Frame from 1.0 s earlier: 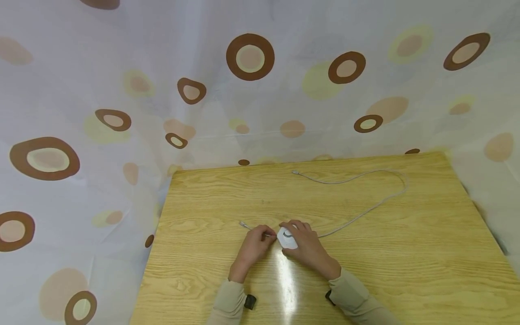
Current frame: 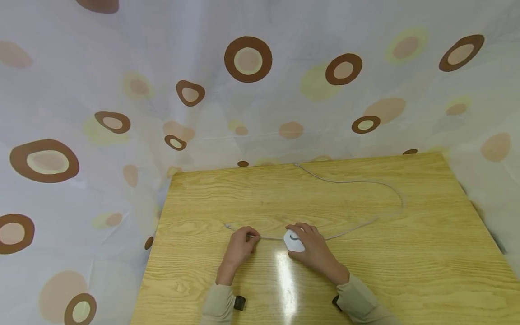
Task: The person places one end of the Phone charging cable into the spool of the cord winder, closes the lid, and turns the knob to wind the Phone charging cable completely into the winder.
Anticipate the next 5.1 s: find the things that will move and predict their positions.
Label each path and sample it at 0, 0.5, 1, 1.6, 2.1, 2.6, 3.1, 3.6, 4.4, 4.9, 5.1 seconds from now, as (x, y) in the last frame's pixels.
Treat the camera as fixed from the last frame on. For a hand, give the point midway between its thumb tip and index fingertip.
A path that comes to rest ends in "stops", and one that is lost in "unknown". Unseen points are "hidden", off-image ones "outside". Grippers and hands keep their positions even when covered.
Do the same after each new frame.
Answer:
gray phone charging cable: (379, 218) (379, 219) (380, 220) (374, 222) (364, 231) (357, 235) (357, 235) (357, 236) (345, 240) (336, 243) (336, 244)
left hand: (266, 234) (271, 234) (288, 235) (283, 235) (273, 235) (266, 234) (285, 236) (288, 236) (276, 237) (269, 236) (269, 235)

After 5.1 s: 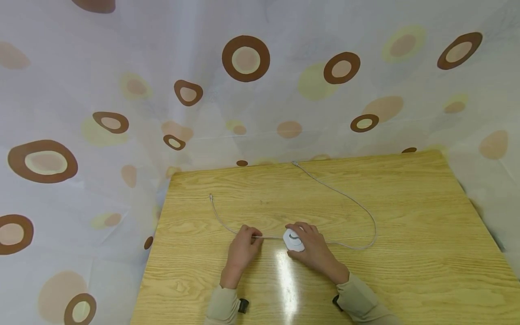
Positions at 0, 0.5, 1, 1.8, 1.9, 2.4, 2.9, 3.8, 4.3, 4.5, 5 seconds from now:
gray phone charging cable: (335, 243) (335, 243) (335, 243) (329, 249) (329, 250) (325, 249) (324, 249) (320, 247) stops
left hand: (268, 235) (283, 236) (287, 235) (276, 236) (275, 236) (271, 235) (269, 235) (266, 235) (270, 236) (276, 235) (282, 235)

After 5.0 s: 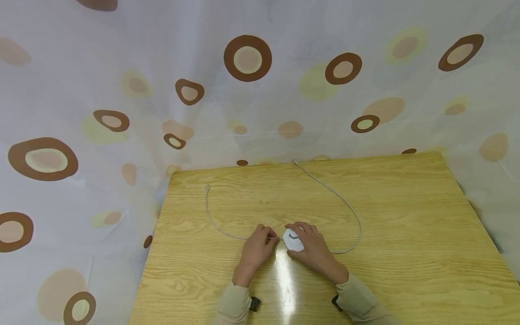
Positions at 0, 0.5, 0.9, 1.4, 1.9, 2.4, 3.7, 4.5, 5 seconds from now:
white cord winder: (293, 239) (294, 239) (293, 239) (294, 239) (304, 237) (321, 232) (337, 219) (339, 221) (349, 217)
gray phone charging cable: (318, 247) (298, 238) (298, 237) (299, 238) (307, 237) (323, 231) (341, 217) (344, 218) (353, 215)
left hand: (282, 235) (275, 236) (274, 236) (274, 237) (269, 235) (260, 229) (281, 195) (302, 177) (308, 175)
right hand: (292, 235) (292, 235) (292, 235) (293, 235) (301, 234) (317, 228) (333, 213) (338, 214) (351, 208)

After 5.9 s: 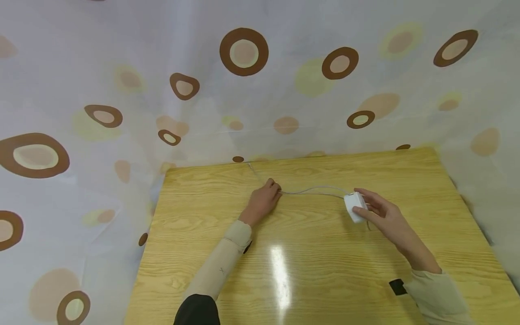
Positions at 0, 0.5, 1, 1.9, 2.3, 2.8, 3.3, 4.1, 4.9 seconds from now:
white cord winder: (355, 207) (365, 205) (376, 206) (398, 197) (398, 198) (397, 200) (395, 204) (384, 209) (375, 213)
gray phone charging cable: (360, 205) (370, 203) (381, 204) (402, 197) (402, 198) (401, 200) (399, 204) (388, 209) (379, 213)
left hand: (286, 191) (280, 195) (272, 203) (261, 214) (261, 215) (258, 216) (254, 216) (246, 214) (243, 207)
right hand: (358, 197) (367, 195) (377, 196) (400, 187) (399, 188) (397, 190) (394, 194) (384, 198) (377, 201)

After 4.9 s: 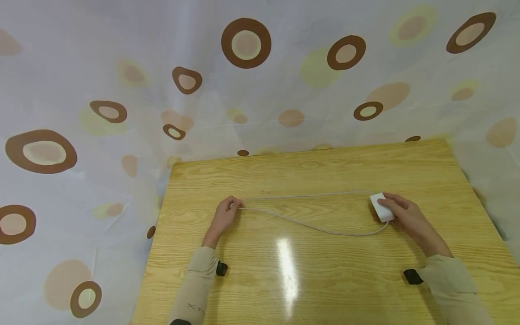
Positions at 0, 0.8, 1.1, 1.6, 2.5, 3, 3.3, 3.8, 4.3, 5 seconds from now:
white cord winder: (382, 208) (379, 211) (379, 210) (378, 211) (377, 210) (379, 211) (376, 211) (370, 211) (362, 212) (356, 213)
gray phone charging cable: (386, 208) (383, 211) (383, 210) (382, 211) (380, 210) (382, 211) (379, 211) (373, 211) (365, 212) (359, 213)
left hand: (248, 201) (242, 199) (241, 199) (240, 200) (239, 200) (246, 202) (245, 201) (239, 200) (235, 198) (276, 199)
right hand: (384, 195) (381, 199) (381, 199) (381, 199) (381, 199) (379, 201) (378, 202) (372, 203) (364, 202) (358, 203)

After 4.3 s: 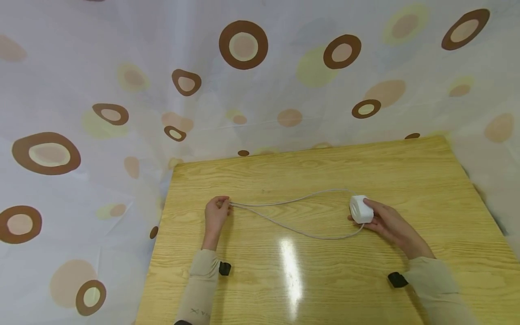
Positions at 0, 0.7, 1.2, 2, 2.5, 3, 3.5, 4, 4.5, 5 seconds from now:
white cord winder: (362, 209) (355, 211) (345, 214) (334, 217) (329, 218) (326, 220) stops
gray phone charging cable: (365, 209) (359, 211) (348, 214) (336, 217) (331, 219) (327, 221) stops
left hand: (236, 197) (276, 198) (308, 213) (328, 215) (327, 217) (324, 217) (326, 216) (322, 212) stops
right hand: (363, 200) (357, 200) (347, 204) (337, 206) (334, 210) (330, 219) (330, 216) stops

